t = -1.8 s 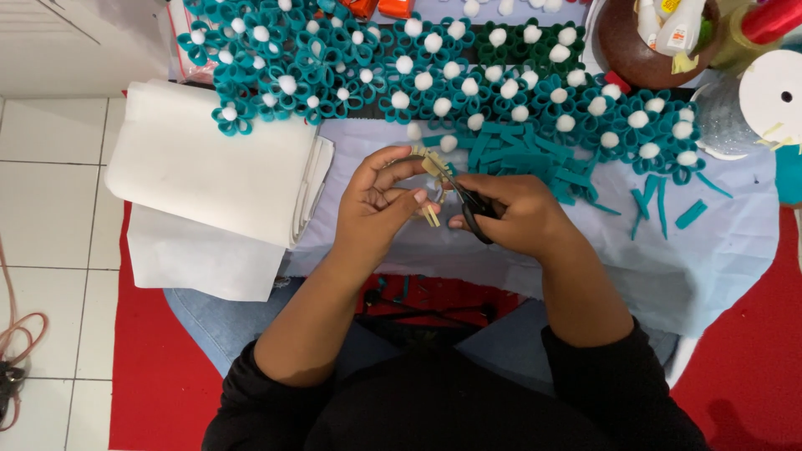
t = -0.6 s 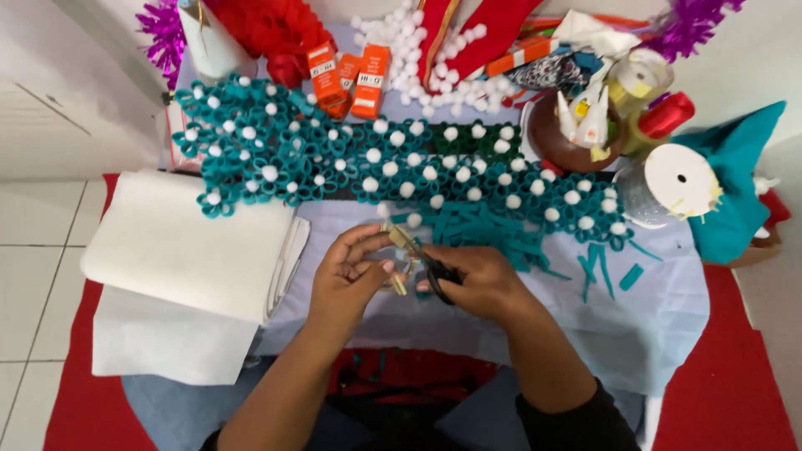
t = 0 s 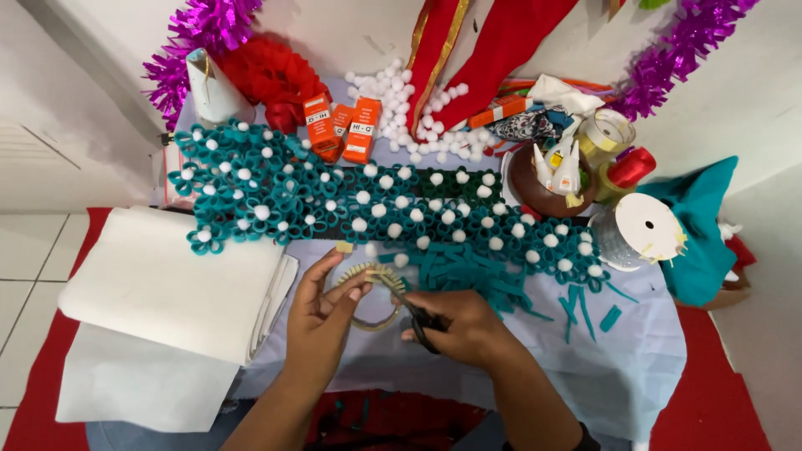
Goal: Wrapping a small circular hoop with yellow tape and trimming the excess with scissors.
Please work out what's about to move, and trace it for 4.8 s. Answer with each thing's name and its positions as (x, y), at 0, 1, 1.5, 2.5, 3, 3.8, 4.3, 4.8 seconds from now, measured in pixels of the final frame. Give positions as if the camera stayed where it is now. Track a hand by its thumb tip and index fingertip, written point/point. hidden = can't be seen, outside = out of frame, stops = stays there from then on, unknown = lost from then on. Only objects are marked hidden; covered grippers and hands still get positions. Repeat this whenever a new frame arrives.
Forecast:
black-handled scissors: (419, 319) (407, 338) (400, 335) (403, 337) (404, 346) (400, 332) (401, 337) (408, 331)
small yellow tape pieces: (373, 276) (379, 299) (368, 302) (373, 297) (372, 304) (376, 290) (374, 293) (377, 284)
right hand: (410, 334)/(399, 293) (391, 360)/(385, 318) (387, 358)/(384, 335) (385, 361)/(384, 332) (388, 371)/(381, 327) (386, 358)/(384, 324) (391, 358)/(380, 328) (395, 357)/(394, 312)

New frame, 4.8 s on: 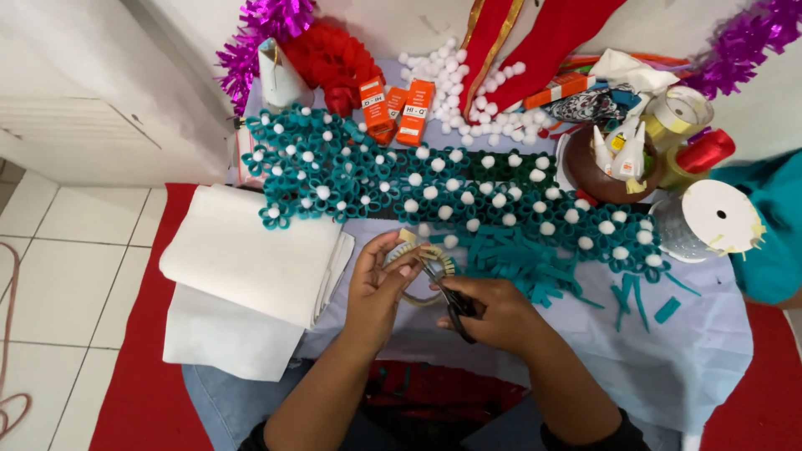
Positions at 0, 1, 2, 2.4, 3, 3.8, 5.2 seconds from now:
black-handled scissors: (451, 301) (476, 287) (491, 269) (486, 273) (476, 272) (475, 273) (473, 296)
small yellow tape pieces: (424, 256) (430, 251) (459, 278) (463, 280) (458, 274) (456, 274) (450, 289)
left hand: (410, 267)/(397, 232) (412, 278)/(400, 237) (438, 300)/(443, 259) (443, 300)/(451, 266) (441, 291)/(444, 260) (442, 291)/(446, 261) (447, 289)/(455, 290)
right hand: (437, 324)/(438, 282) (455, 307)/(457, 270) (467, 277)/(478, 249) (465, 280)/(473, 254) (459, 277)/(460, 253) (458, 278)/(463, 264) (451, 292)/(461, 292)

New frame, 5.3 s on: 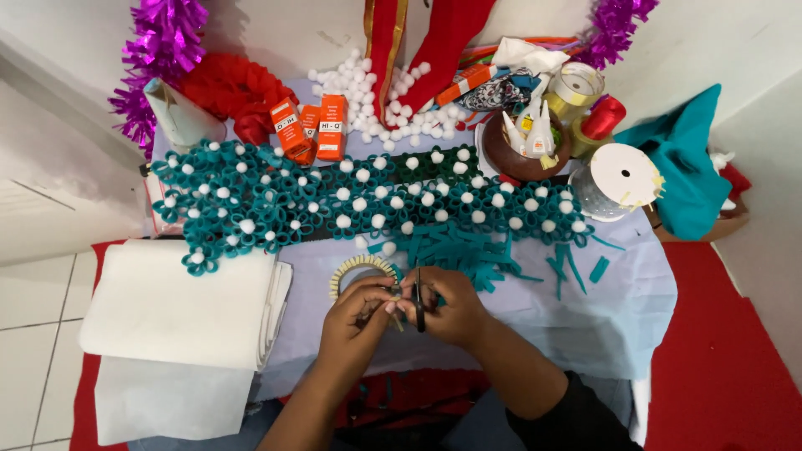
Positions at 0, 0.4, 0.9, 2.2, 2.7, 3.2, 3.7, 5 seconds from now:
black-handled scissors: (419, 299) (421, 298) (420, 288) (422, 260) (436, 251) (437, 255) (402, 299) (397, 296)
small hoop edged with yellow tape strips: (363, 287) (363, 287) (363, 287) (363, 287) (372, 265) stops
small yellow tape pieces: (396, 299) (397, 302) (394, 304) (308, 259) (330, 259) (336, 262) (353, 267) (360, 271)
left hand: (390, 302)/(399, 300) (392, 302)/(400, 300) (387, 295)/(390, 292) (296, 259)/(296, 258) (318, 257)/(317, 259) (329, 260)/(329, 260) (353, 271)/(356, 269) (359, 272)/(363, 272)
right hand: (397, 303)/(405, 295) (399, 302)/(403, 281) (401, 293)/(403, 265) (403, 263)/(407, 243) (419, 249)/(423, 230) (419, 264)/(423, 236) (387, 326)/(381, 284) (384, 318)/(379, 283)

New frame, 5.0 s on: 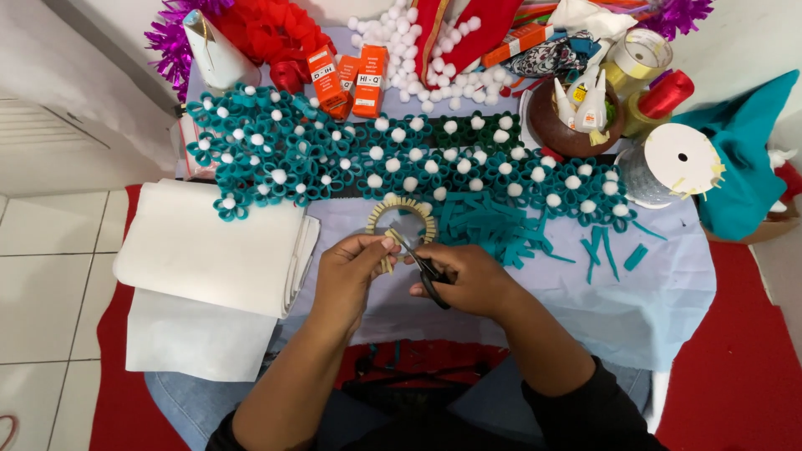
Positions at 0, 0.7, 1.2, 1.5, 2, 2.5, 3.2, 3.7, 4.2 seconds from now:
black-handled scissors: (426, 269) (425, 268) (430, 267) (433, 277) (440, 275) (441, 280) (432, 267) stops
small yellow tape pieces: (391, 239) (390, 238) (377, 229) (377, 231) (375, 225) (373, 225) (395, 239) stops
left hand: (391, 241)/(394, 242) (391, 241)/(392, 242) (376, 233)/(377, 224) (376, 237)/(377, 223) (379, 248)/(376, 220) (366, 235)/(367, 219) (391, 243)/(396, 239) stops
right hand: (411, 290)/(408, 254) (412, 286)/(413, 251) (419, 294)/(419, 258) (423, 300)/(414, 278) (459, 266)/(426, 258) (452, 291)/(422, 295) (420, 284)/(417, 242) (417, 285)/(415, 244) (415, 280)/(413, 241)

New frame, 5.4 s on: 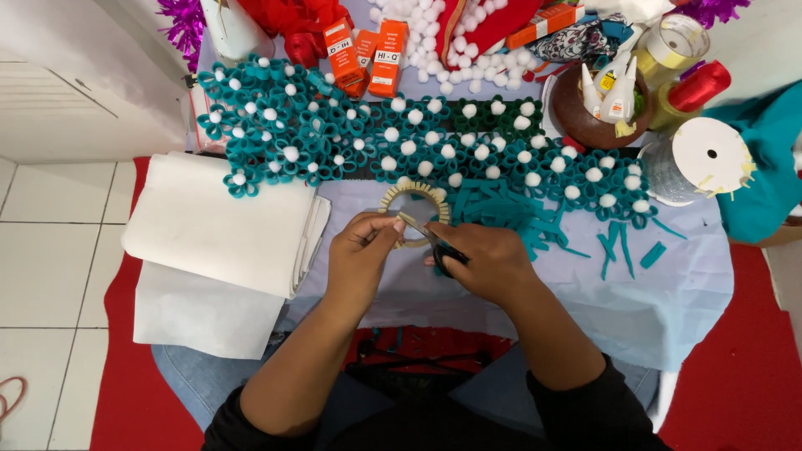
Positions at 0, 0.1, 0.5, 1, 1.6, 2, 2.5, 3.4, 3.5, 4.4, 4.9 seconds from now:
black-handled scissors: (439, 246) (438, 246) (450, 258) (446, 264) (438, 276) (474, 239) (437, 260) (421, 269) stops
small yellow tape pieces: (407, 220) (407, 221) (405, 223) (412, 230) (407, 210) (372, 179) (341, 176) (369, 186) (369, 186) (372, 187) (361, 184)
left hand: (400, 225)/(402, 221) (401, 224)/(403, 220) (393, 220)/(403, 211) (400, 232)/(415, 223) (392, 227)/(407, 206) (383, 229)/(370, 179) (375, 243)/(334, 173) (399, 261)/(361, 183) (398, 260)/(362, 184) (395, 254)/(366, 185) (381, 245)/(355, 180)
right hand: (440, 253)/(432, 225) (442, 254)/(431, 225) (436, 280)/(428, 241) (453, 276)/(423, 270) (445, 303)/(420, 286) (464, 257)/(450, 227) (423, 279)/(423, 255) (404, 286)/(405, 267) (404, 286)/(404, 268) (401, 284)/(402, 266) (406, 287)/(409, 271)

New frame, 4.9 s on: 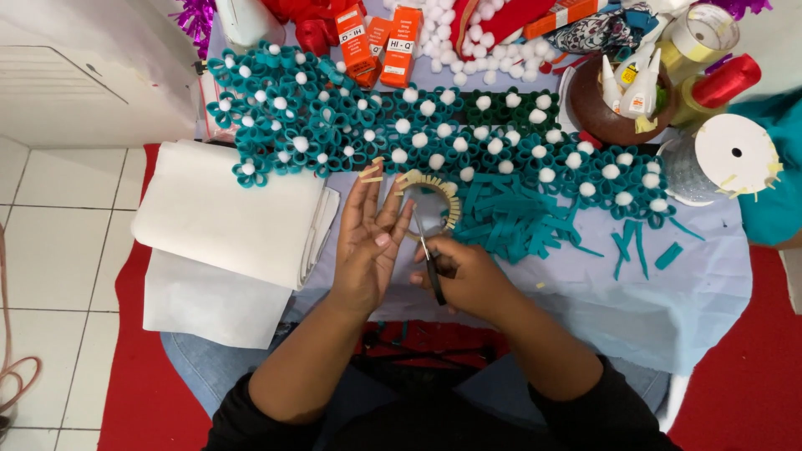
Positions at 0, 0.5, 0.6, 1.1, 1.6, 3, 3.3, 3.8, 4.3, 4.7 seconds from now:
black-handled scissors: (430, 263) (432, 259) (428, 262) (439, 254) (439, 254) (425, 262) (428, 265) (429, 266) (424, 271) (451, 248)
left hand: (390, 237)/(364, 171) (387, 234)/(368, 173) (387, 236)/(370, 174) (378, 231)/(370, 173) (381, 231)/(373, 175) (374, 225)/(363, 171) (373, 224)/(366, 173) (384, 227)/(368, 175) (388, 230)/(369, 175) (394, 239)/(380, 180)
right hand: (413, 280)/(417, 265) (430, 262)/(416, 267) (426, 266)/(412, 270) (418, 269)/(419, 251) (419, 267)/(418, 249) (410, 281)/(410, 264) (414, 282)/(411, 272) (428, 267)/(414, 266) (423, 275)/(410, 269) (433, 262)/(432, 243)

